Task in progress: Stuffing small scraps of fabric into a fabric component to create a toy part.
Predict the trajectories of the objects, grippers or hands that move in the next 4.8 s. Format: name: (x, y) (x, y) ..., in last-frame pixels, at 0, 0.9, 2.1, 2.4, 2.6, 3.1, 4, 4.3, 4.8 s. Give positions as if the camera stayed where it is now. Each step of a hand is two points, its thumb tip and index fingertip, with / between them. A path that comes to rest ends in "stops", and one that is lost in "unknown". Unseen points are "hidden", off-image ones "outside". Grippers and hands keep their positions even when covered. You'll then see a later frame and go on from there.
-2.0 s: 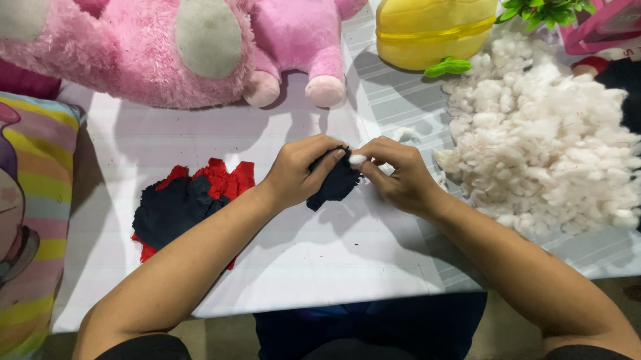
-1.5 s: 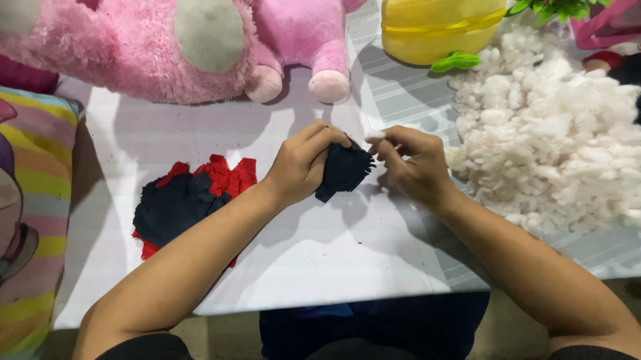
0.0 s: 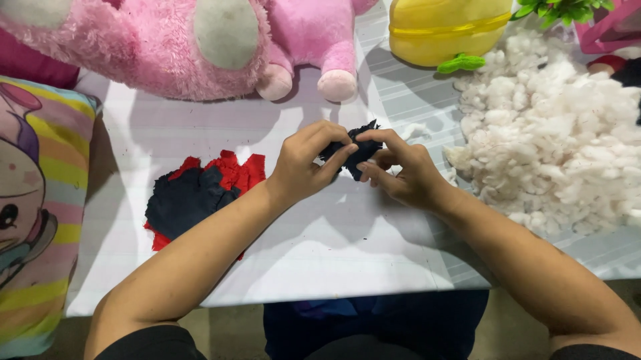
black frayed fabric piece: (359, 150) (353, 153) (366, 131) (365, 132) (367, 133) (366, 133) (365, 137) (366, 138) (375, 129)
left hand: (354, 144)/(349, 145) (349, 141)/(355, 137) (354, 148)/(359, 141) (354, 148)/(360, 140) (355, 147)/(361, 141) (351, 146)/(359, 141) (351, 150)/(357, 144) (353, 150)/(360, 146) (362, 143)/(366, 140)
right hand: (363, 166)/(357, 136) (371, 157)/(362, 148) (372, 142)/(376, 135) (371, 144)/(373, 137) (374, 144)/(380, 137) (375, 137)/(386, 128) (385, 130)/(372, 126) (381, 134)/(370, 133) (386, 137)/(392, 132)

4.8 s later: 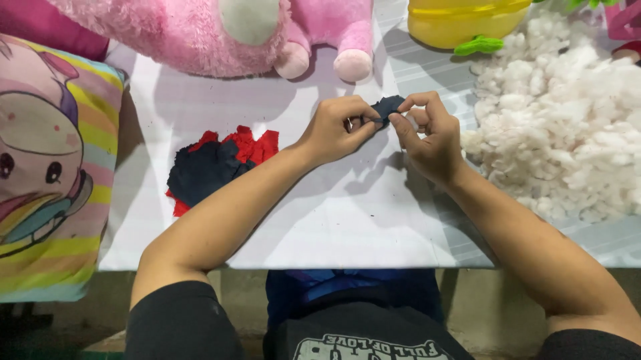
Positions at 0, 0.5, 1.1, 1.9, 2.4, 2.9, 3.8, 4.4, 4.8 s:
black frayed fabric piece: (387, 108) (382, 112) (382, 111) (381, 111) (384, 111) (394, 106) (382, 105) (368, 170) (315, 224)
left hand: (374, 122)/(378, 119) (371, 125)/(376, 123) (370, 125)/(377, 123) (371, 126)/(376, 122) (371, 125)/(376, 123) (375, 117)/(379, 119) (372, 120)/(366, 123) (360, 166)/(349, 168) (299, 226)/(290, 239)
right hand: (397, 116)/(403, 112) (393, 113)/(396, 110) (395, 115)/(396, 112) (394, 116)/(394, 113) (390, 115)/(401, 108) (423, 114)/(424, 143) (397, 111)/(401, 101) (395, 112)/(388, 100) (383, 122)/(374, 117)

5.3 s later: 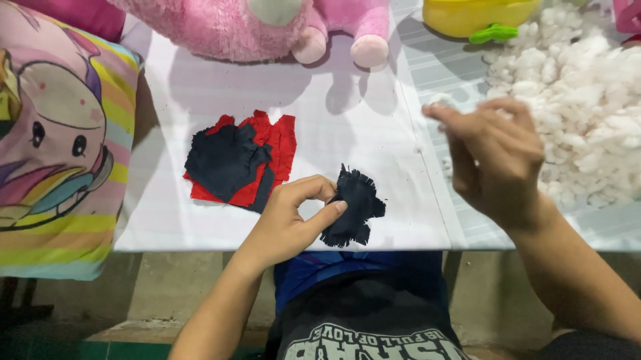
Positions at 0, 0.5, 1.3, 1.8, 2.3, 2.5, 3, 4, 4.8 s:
black frayed fabric piece: (353, 207) (384, 200) (381, 175) (387, 169) (385, 153) (385, 121) (381, 126) (394, 134) (392, 136)
small white stuffing tuft: (417, 117) (437, 130) hidden hidden hidden (410, 117) (397, 129) (391, 133) (389, 136)
left hand: (341, 203)/(321, 213) (375, 187)/(371, 189) (380, 149)/(376, 159) (389, 144)/(386, 153) (382, 133)/(385, 132) (373, 114)/(372, 112) (375, 113)/(374, 108) (383, 130)/(388, 115) (380, 133)/(389, 124)
right hand: (444, 124)/(431, 117) (436, 130)/(436, 120) (396, 139)/(395, 141) (402, 134)/(399, 132) (404, 126)/(403, 121) (412, 120)/(412, 108) (398, 132)/(394, 109) (399, 129)/(393, 133) (398, 133)/(393, 136)

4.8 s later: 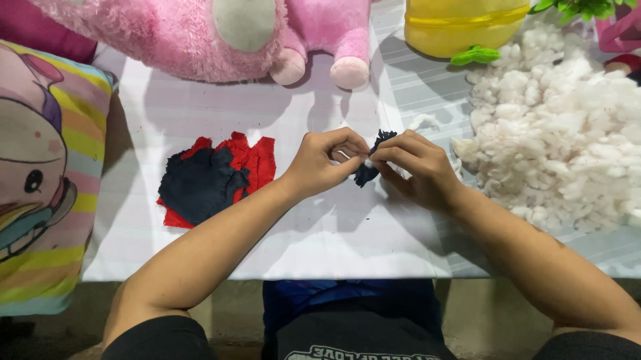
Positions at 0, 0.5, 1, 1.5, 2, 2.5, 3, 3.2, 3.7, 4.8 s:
small white stuffing tuft: (369, 162) (368, 163) (369, 163) (367, 163) (378, 154) (376, 150) (373, 147) (375, 146) hidden hidden
left hand: (360, 157)/(368, 149) (360, 158)/(368, 152) (360, 158)/(368, 152) (360, 158)/(367, 151) (369, 150)/(375, 138) (374, 156)/(380, 141) (371, 151)/(375, 133) (370, 149)/(371, 133) (369, 152)/(369, 140) (376, 143)/(381, 132)
right hand: (378, 159)/(372, 162) (379, 159)/(373, 162) (379, 160)/(373, 163) (377, 161)/(374, 163) (382, 152)/(381, 153) (387, 149)/(381, 152) (387, 157)/(377, 149) (386, 154)/(377, 148) (383, 160)/(376, 161) (393, 145)/(384, 142)

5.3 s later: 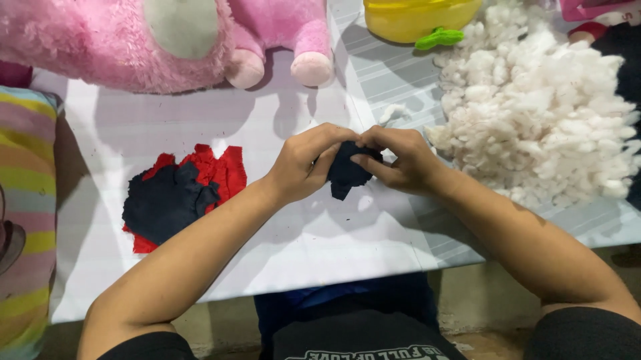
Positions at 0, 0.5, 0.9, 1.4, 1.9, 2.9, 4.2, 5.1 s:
black frayed fabric piece: (351, 168) (351, 163) (345, 155) (349, 153) (352, 165) (350, 166) (354, 166) (347, 165)
small white stuffing tuft: (395, 112) (395, 112) (386, 124) (382, 109) (352, 138) (366, 150) (362, 136) (368, 127)
left hand: (342, 139)/(361, 136) (348, 146)/(347, 144) (343, 136)/(343, 134) (343, 143)/(343, 134) (348, 148)/(351, 145) (347, 151)/(352, 141) (344, 141)/(346, 122) (344, 145)/(348, 138)
right hand: (360, 154)/(361, 149) (401, 121)/(385, 99) (397, 128)/(380, 109) (387, 111)/(391, 101) (361, 140)/(359, 138) (358, 150)/(348, 146) (362, 141)/(362, 129) (366, 132)/(361, 119)

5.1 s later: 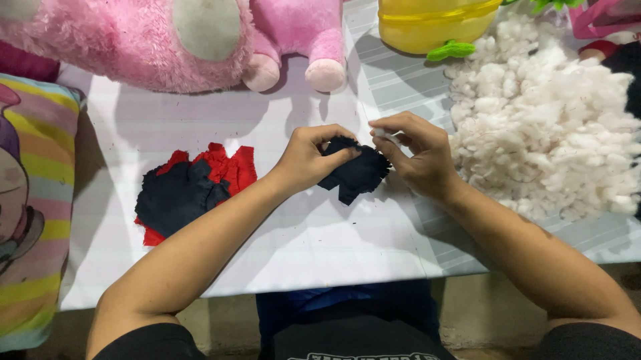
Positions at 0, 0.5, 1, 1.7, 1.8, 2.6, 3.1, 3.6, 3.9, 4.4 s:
black frayed fabric piece: (356, 170) (356, 171) (357, 173) (353, 168) (357, 163) (359, 152) (361, 155) (368, 173) (366, 163) (361, 157)
small white stuffing tuft: (379, 132) (382, 146) (383, 147) hidden hidden hidden hidden hidden hidden hidden
left hand: (354, 150)/(358, 144) (353, 147)/(363, 145) (359, 147)/(361, 146) (352, 143)/(360, 145) (353, 143)/(362, 146) (354, 148)/(359, 136) (357, 152)/(367, 153) (364, 166)/(364, 165) (360, 156)/(364, 157) (365, 155)/(363, 147)
right hand: (376, 138)/(372, 125) (366, 149)/(363, 140) (371, 154)/(365, 142) (370, 160)/(366, 161) (368, 161)/(362, 144) (368, 152)/(366, 146) (369, 148)/(365, 150) (370, 158)/(366, 161) (374, 153)/(369, 156) (371, 154)/(372, 156)

